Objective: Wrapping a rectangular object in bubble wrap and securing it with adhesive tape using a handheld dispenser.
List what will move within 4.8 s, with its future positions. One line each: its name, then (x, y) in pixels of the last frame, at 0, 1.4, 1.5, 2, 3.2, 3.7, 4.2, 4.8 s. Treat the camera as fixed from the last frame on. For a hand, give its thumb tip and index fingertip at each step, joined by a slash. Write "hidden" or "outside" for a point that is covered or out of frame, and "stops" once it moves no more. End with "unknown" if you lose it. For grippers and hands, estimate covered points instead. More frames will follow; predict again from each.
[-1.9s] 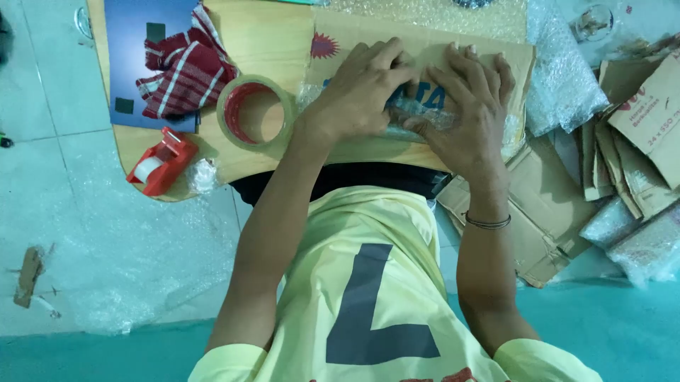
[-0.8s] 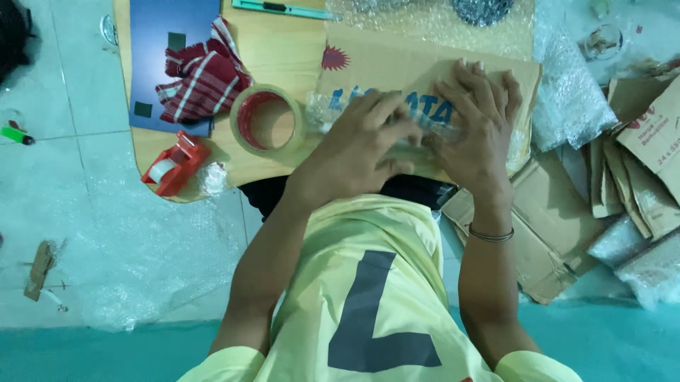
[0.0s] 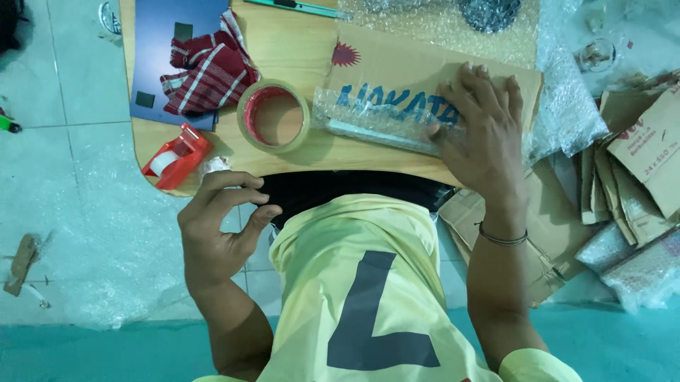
red tape dispenser: (176, 158) (176, 158) (176, 158) (266, 169) (355, 184) (345, 183) (346, 192) (345, 198)
left hand: (281, 208)/(263, 197) (204, 183)/(124, 154) (205, 186)/(133, 155) (274, 192)/(242, 166) (337, 199)/(348, 175) (325, 197)/(341, 167) (326, 205)/(337, 173) (327, 215)/(335, 176)
right hand: (429, 126)/(443, 88) (422, 114)/(445, 92) (428, 115)/(444, 90) (412, 165)/(413, 170) (370, 204)/(382, 196) (377, 212)/(389, 217) (392, 230)/(412, 229) (393, 229)/(408, 227)

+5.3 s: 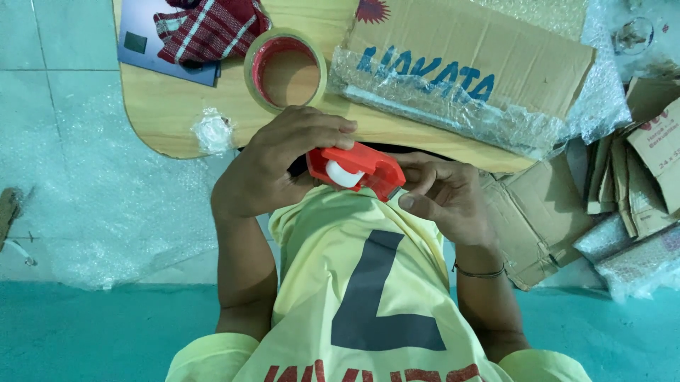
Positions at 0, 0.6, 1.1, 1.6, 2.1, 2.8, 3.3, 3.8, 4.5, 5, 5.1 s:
red tape dispenser: (356, 170) (355, 170) (356, 172) (358, 172) (359, 173) (366, 175) (366, 178) (279, 162) (161, 122) (175, 121) (175, 121)
left hand: (336, 185)/(349, 142) (332, 186)/(348, 142) (329, 185)/(347, 144) (334, 183)/(348, 143) (336, 186)/(348, 144) (338, 191)/(354, 147) (337, 195)/(351, 151) (276, 180)/(260, 137) (190, 136)/(137, 118) (187, 139)/(119, 110) (243, 158)/(203, 121)
right hand: (403, 208)/(418, 208) (403, 209)/(422, 209) (405, 207)/(424, 206) (404, 205)/(421, 209) (405, 204)/(423, 205) (410, 205)/(425, 205) (413, 204)/(426, 206) (466, 210)/(453, 194) (425, 195)/(491, 125) (434, 180)/(523, 114) (432, 182)/(525, 118)

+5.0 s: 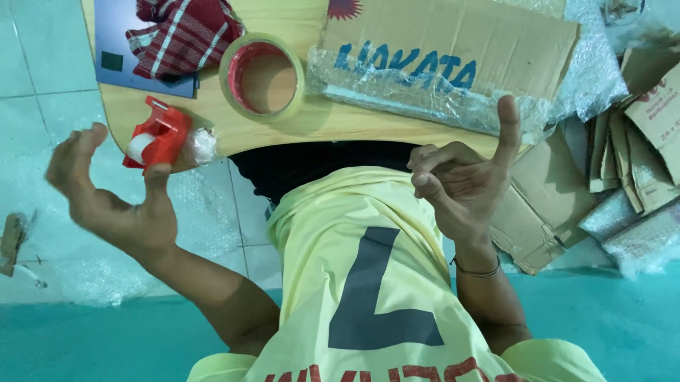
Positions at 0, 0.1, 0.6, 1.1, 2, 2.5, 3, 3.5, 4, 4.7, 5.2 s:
NAKATA cardboard package: (442, 58) (442, 58) (442, 58) (429, 70) (425, 70) (429, 69) (429, 70) (432, 70) (430, 72) (436, 72) (441, 71)
left hand: (168, 155)/(98, 133) (219, 170)/(178, 137) (440, 148)/(441, 151) (525, 116)/(523, 111) (511, 93)/(501, 106) (500, 77)/(513, 67) (514, 90)/(513, 69) (509, 103)/(516, 74) (500, 115)/(511, 83) (504, 116)/(513, 88) (504, 114)/(512, 92)
right hand: (420, 175)/(505, 101) (418, 178)/(507, 104) (431, 177)/(530, 114) (514, 121)/(535, 83) (505, 124)/(531, 83) (508, 118)/(533, 80) (503, 123)/(530, 83) (504, 122)/(533, 87) (501, 123)/(532, 85) (523, 105)/(534, 89) (512, 108)/(533, 89)

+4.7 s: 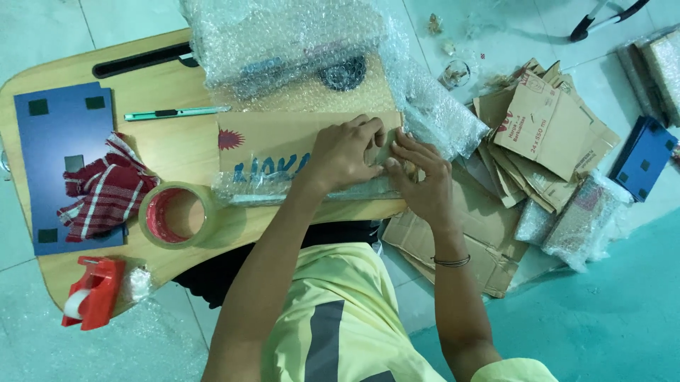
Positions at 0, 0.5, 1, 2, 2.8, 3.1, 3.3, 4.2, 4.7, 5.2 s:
NAKATA cardboard package: (309, 157) (310, 156) (314, 161) (323, 153) (323, 153) (323, 153) (323, 153) (323, 153) (323, 153) (313, 148)
bubble wrap sheet: (305, 91) (305, 91) (305, 91) (318, 83) (325, 96) (326, 105) (344, 121) (318, 161) stops
left hand: (380, 170)/(377, 148) (376, 171)/(375, 152) (343, 154)/(337, 150) (241, 62)/(156, 5) (254, 121)/(171, 30) (272, 138)/(222, 23) (279, 152)/(258, 31) (229, 230)/(216, 157) (240, 245)/(250, 232) (270, 247)/(248, 227)
right hand: (388, 159)/(392, 143) (382, 163)/(392, 144) (379, 169)/(394, 146) (420, 37)/(431, 9) (448, 160)/(482, 47) (441, 178)/(453, 89) (435, 198)/(439, 109) (403, 201)/(388, 155) (357, 191)/(355, 148) (333, 200)/(318, 136)

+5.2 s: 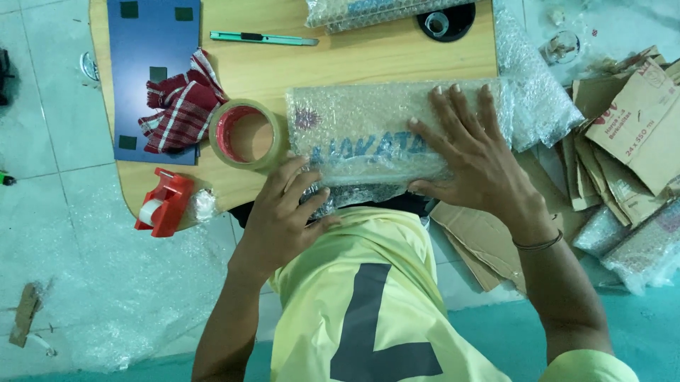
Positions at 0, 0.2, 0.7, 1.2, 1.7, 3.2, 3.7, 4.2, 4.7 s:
NAKATA cardboard package: (395, 133) (396, 133) (396, 134) (394, 138) (394, 137) (403, 106) (398, 101) (391, 131) (389, 129)
bubble wrap sheet: (395, 141) (395, 140) (395, 141) (394, 143) (394, 142) (402, 99) (396, 93) (390, 123) (387, 122)
left hand: (341, 218)/(324, 194) (383, 206)/(367, 170) (410, 153)/(385, 87) (401, 181)/(372, 100) (397, 188)/(372, 103) (348, 102)/(372, 69) (328, 97)/(364, 56) (340, 133)/(366, 82) (326, 119)/(351, 86)
right hand: (409, 188)/(410, 120) (412, 188)/(416, 114) (400, 166)/(414, 82) (400, 195)/(416, 91) (401, 187)/(405, 146) (433, 95)/(437, 70) (417, 109)/(429, 55) (432, 136)/(431, 89) (428, 126)/(425, 84)

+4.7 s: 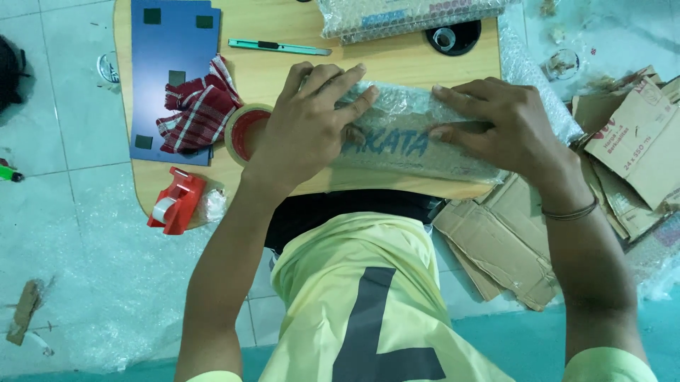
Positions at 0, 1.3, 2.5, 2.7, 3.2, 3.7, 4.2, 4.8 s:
red tape dispenser: (176, 201) (176, 201) (177, 200) (244, 203) (338, 194) (345, 192) (331, 197) (332, 203)
NAKATA cardboard package: (402, 133) (395, 150) (385, 145) (387, 140) stops
bubble wrap sheet: (402, 125) (395, 146) (384, 142) (387, 136) stops
left hand: (344, 120)/(370, 91) (336, 130)/(360, 104) (191, 216)/(159, 190) (263, 217)/(228, 184) (335, 203)/(333, 179) (337, 200)/(343, 176) (327, 205)/(325, 183) (323, 210)/(324, 188)
right hand: (438, 133)/(437, 94) (402, 180)/(416, 89) (381, 169)/(372, 163) (367, 201)/(365, 196) (345, 213)/(350, 171) (353, 208)/(362, 206) (365, 207)/(373, 209) (371, 213)/(379, 211)

